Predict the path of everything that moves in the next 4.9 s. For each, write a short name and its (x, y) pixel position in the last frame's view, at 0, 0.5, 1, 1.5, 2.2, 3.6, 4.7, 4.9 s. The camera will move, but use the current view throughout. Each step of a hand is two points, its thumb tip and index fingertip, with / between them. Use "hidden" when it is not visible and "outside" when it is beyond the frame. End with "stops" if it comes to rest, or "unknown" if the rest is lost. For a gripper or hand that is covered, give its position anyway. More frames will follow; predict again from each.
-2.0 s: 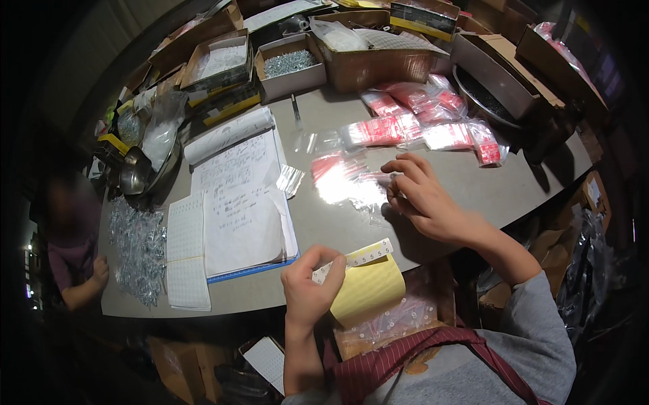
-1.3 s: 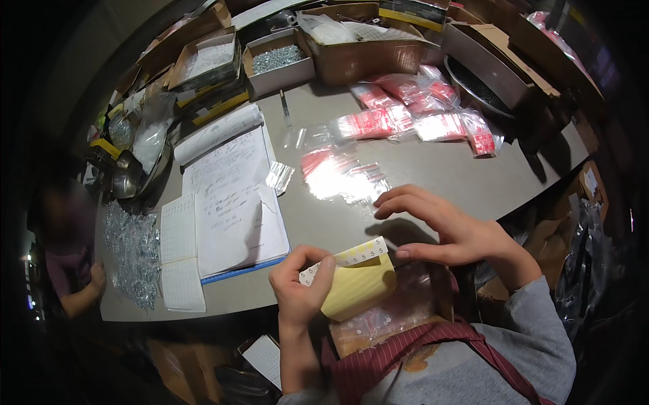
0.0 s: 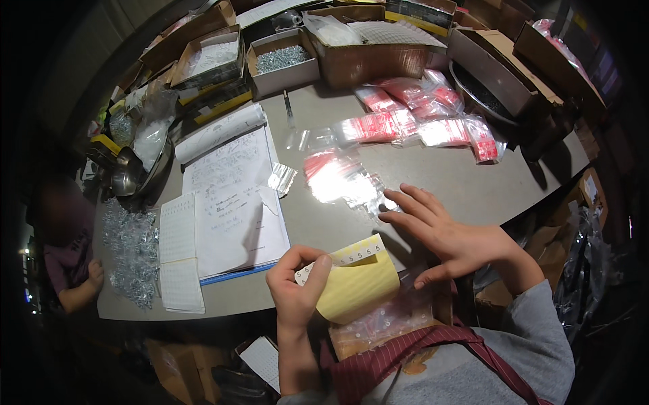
yellow sheet of number stickers: (357, 280) (361, 276) (361, 288) (358, 289) (360, 287) (365, 287) (334, 324) (332, 315)
small clear zip bag: hidden (383, 202) (383, 202) (383, 202) (395, 243) hidden hidden hidden
left hand: (327, 259)/(325, 260) (326, 255)/(325, 254) (331, 253)/(333, 254) (328, 245)/(327, 251) (315, 255)/(319, 260) (329, 255)/(331, 252) (279, 262)/(295, 264) (282, 258)/(296, 260)
right hand: (414, 273)/(388, 212) (392, 243)/(379, 226) (359, 257)/(344, 240) (378, 264)/(365, 255) (406, 237)/(410, 209) (348, 255)/(342, 237) (420, 237)/(407, 220) (416, 224)/(404, 211)

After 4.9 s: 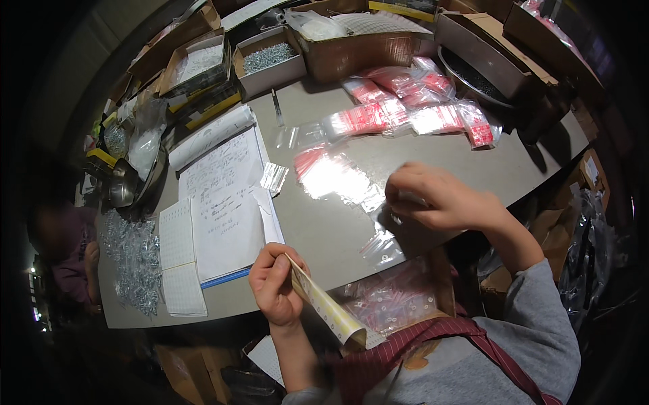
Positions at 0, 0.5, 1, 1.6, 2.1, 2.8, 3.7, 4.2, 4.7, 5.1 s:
yellow sheet of number stickers: (331, 312) (325, 299) (340, 292) (366, 277) (371, 291) (357, 278) (360, 274) (362, 272) (358, 271) (364, 284)
small clear zip bag: (381, 249) (385, 249) (400, 282) hidden hidden hidden hidden hidden hidden hidden
small clear zip bag: hidden hidden hidden hidden hidden hidden hidden (349, 186) (373, 199) (401, 222)
left hand: (278, 258)/(292, 259) (266, 260)/(279, 257) (283, 255)/(293, 251) (322, 260)/(330, 248) (321, 258)/(331, 246) (329, 254)/(328, 245) (311, 249)/(304, 241) (324, 249)/(323, 246) (320, 249)/(325, 242) (326, 260)/(335, 253)
right hand: (411, 215)/(398, 203) (400, 237)/(385, 191) (416, 269)/(387, 257) (375, 243)/(356, 234) (393, 241)/(367, 236) (356, 248)/(347, 232) (325, 247)/(326, 230) (361, 189)/(359, 177) (384, 194)/(391, 167) (376, 203)/(370, 189)

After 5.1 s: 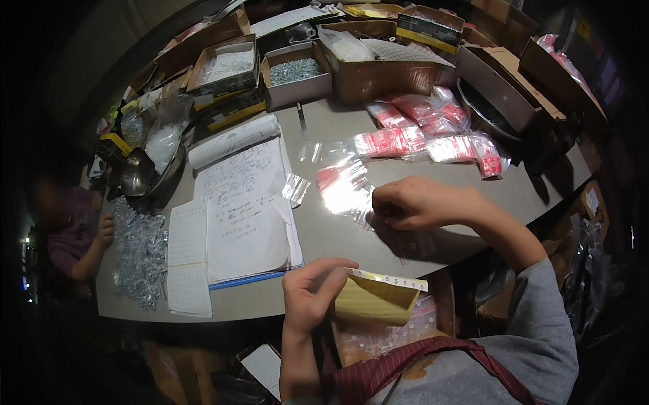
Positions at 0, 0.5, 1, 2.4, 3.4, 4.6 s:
small clear zip bag: (414, 243) (423, 270) hidden hidden hidden hidden
small clear zip bag: hidden hidden (394, 218) (387, 244) hidden hidden
left hand: (342, 272)/(351, 266) (347, 283)/(349, 282) (354, 274)/(356, 272) (341, 269)/(341, 274) (350, 269)/(351, 267) (343, 272)/(347, 273)
right hand: (392, 223)/(388, 209) (416, 240)/(428, 209) (404, 278)/(386, 257) (403, 247)/(412, 224) (405, 266)/(392, 242) (404, 218)/(402, 205)

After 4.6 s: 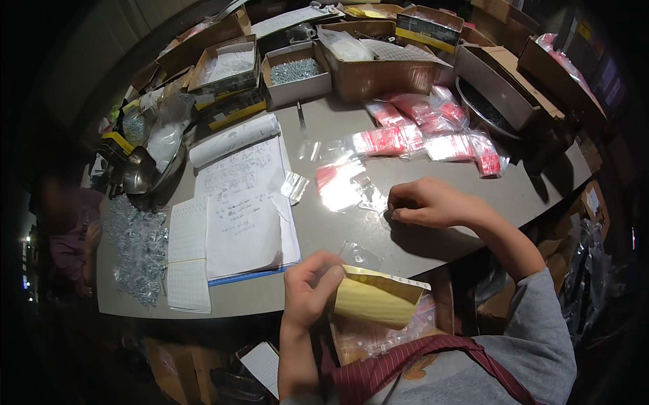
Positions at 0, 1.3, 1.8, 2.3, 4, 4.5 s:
yellow sheet of number stickers: (377, 298) (368, 279) (381, 286) (376, 288) (371, 285) (379, 301)
small clear zip bag: (375, 200) (373, 200) (373, 200) (373, 200) (399, 223) (398, 216)
left hand: (339, 270)/(343, 271) (319, 269)/(322, 262) (355, 262)/(353, 257) (355, 258)/(355, 252) (350, 239)/(350, 234) (372, 269)/(373, 261)
right hand: (400, 216)/(398, 203) (407, 257)/(382, 244) (395, 265)/(375, 247) (388, 261)/(368, 239) (409, 222)/(428, 203) (420, 207)/(430, 201)

